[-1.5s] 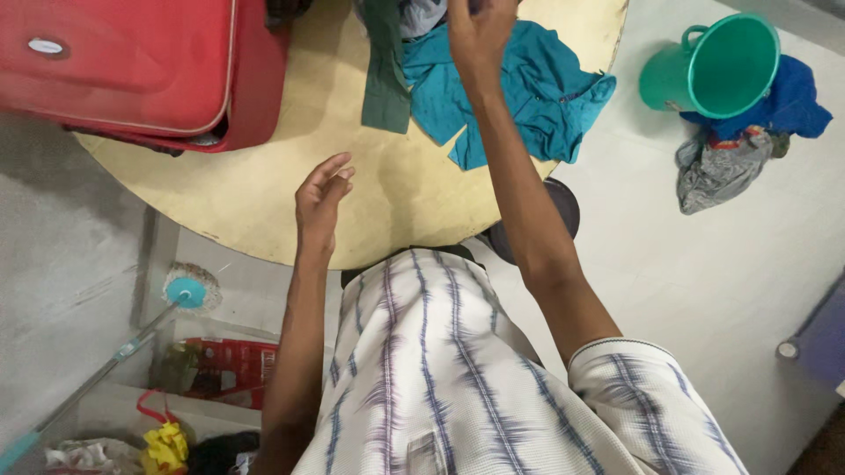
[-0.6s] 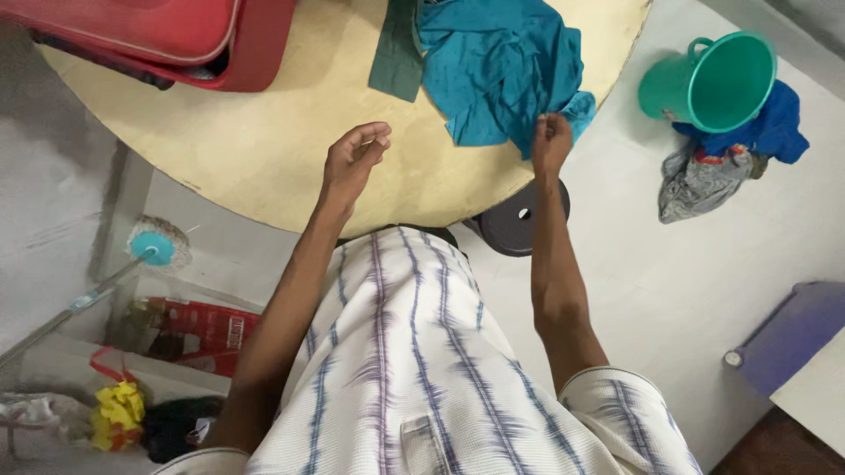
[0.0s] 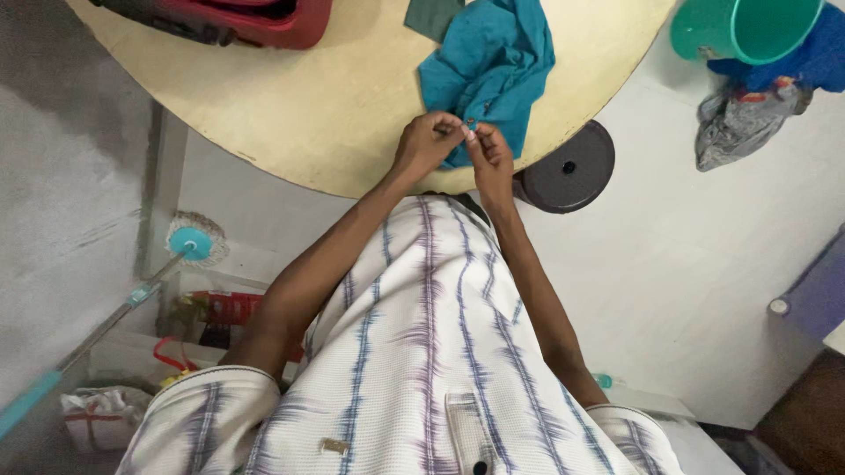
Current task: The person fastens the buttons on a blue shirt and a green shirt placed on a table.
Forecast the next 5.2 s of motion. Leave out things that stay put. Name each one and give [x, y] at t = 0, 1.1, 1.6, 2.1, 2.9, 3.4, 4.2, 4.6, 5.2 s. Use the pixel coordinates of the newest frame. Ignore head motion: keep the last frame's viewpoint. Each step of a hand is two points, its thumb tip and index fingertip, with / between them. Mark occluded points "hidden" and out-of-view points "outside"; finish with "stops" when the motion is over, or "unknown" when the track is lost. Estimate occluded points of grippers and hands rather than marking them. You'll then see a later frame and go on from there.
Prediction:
teal blue shirt: [486, 73] [445, 100] [443, 101] [446, 102] [443, 101] [441, 101] [438, 105] [436, 104] [442, 110]
left hand: [463, 133]/[458, 127] [412, 144]/[406, 146] [407, 144]/[402, 142] [407, 144]/[410, 144] [400, 152]/[403, 145] [402, 156]/[404, 151] [408, 148]/[408, 135] [414, 135]/[413, 132] [420, 139]/[417, 144]
right hand: [470, 136]/[468, 129] [415, 152]/[420, 135] [417, 152]/[416, 142] [418, 155]/[418, 144] [409, 156]/[412, 147] [422, 152]/[417, 148] [438, 154]/[429, 148] [434, 156]/[436, 150] [425, 156]/[428, 147]

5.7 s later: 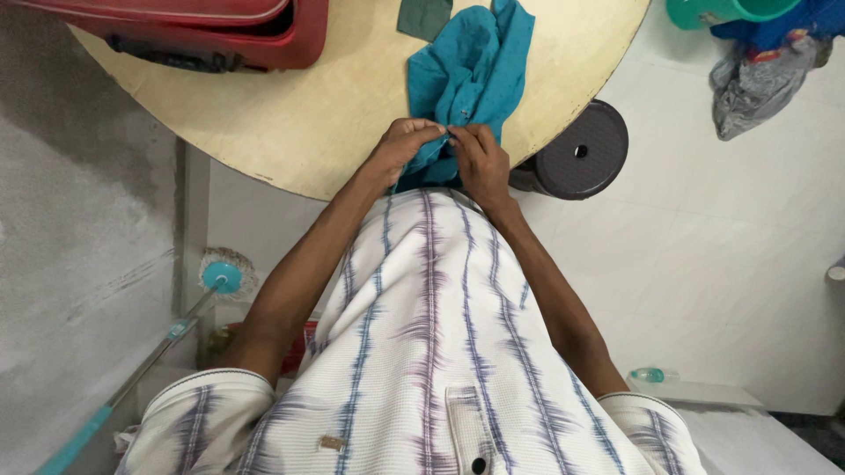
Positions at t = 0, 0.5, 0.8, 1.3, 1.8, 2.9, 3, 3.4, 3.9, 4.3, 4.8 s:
teal blue shirt: [465, 90] [463, 98] [461, 98] [452, 96] [450, 99] [452, 97] [450, 98] [452, 101] [452, 111] [449, 112] [445, 111]
left hand: [440, 131]/[446, 134] [408, 123]/[410, 122] [408, 124]/[402, 112] [431, 112]/[429, 108] [443, 131]/[439, 129] [440, 136]/[441, 131] [441, 135]/[442, 129] [448, 136]/[445, 132] [404, 128]/[401, 119] [451, 118]/[448, 115] [453, 121]/[447, 122]
right hand: [452, 141]/[452, 129] [472, 132]/[476, 126] [472, 142]/[472, 136] [474, 139]/[477, 131] [451, 139]/[454, 123] [449, 144]/[451, 133] [449, 145]/[450, 133] [463, 133]/[458, 125] [502, 134]/[493, 123] [504, 129]/[496, 119] [458, 135]/[462, 119]

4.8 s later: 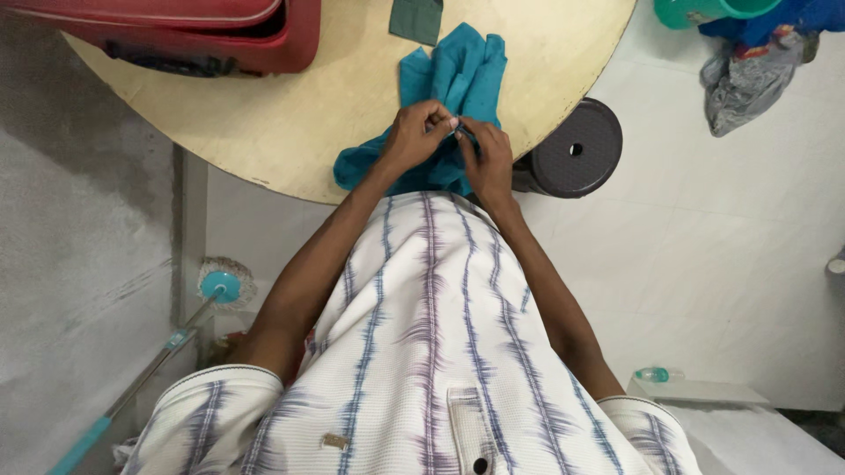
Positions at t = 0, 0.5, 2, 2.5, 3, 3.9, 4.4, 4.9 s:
left hand: [454, 121]/[448, 123] [448, 123]/[450, 127] [445, 148]/[444, 138] [446, 129]/[442, 126] [445, 133]/[444, 129] [384, 96]/[381, 95] [450, 124]/[450, 114] [447, 119]/[444, 116]
right hand: [459, 135]/[463, 119] [459, 135]/[458, 121] [447, 151]/[452, 147] [449, 138]/[454, 129] [456, 135]/[459, 126] [505, 118]/[502, 113] [487, 124]/[485, 118] [456, 130]/[466, 106]

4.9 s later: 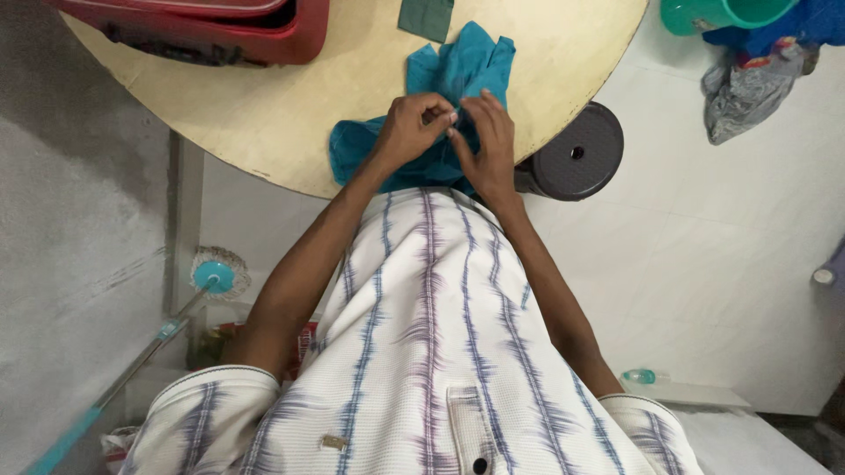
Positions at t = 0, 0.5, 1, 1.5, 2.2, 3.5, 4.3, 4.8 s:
teal blue shirt: [446, 111] [445, 112] [454, 113] [453, 112] [458, 110] [447, 116] [449, 96] outside
left hand: [451, 117]/[448, 114] [449, 119]/[449, 120] [449, 130]/[449, 134] [443, 128]/[446, 125] [455, 128]/[453, 129] [395, 139]/[370, 121] [433, 123]/[428, 103] outside
right hand: [460, 129]/[471, 105] [460, 130]/[462, 120] [455, 139]/[455, 125] [451, 138]/[456, 125] [462, 134]/[464, 127] [495, 130]/[506, 129] [444, 127]/[443, 118] outside

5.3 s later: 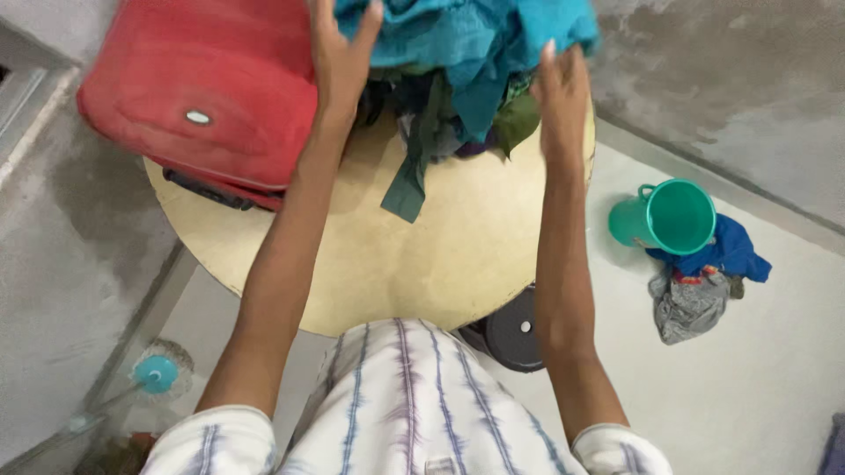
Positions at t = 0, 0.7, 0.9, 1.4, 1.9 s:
teal blue shirt: [469, 37] [468, 59] stops
left hand: [376, 18]/outside [399, 194]/[409, 255] [421, 189]/[428, 259] [414, 182]/[420, 250] [414, 190]/[420, 253]
right hand: [551, 54]/[569, 41] [483, 194]/[451, 235] [542, 204]/[481, 247] [500, 196]/[465, 245] [484, 199]/[455, 246]

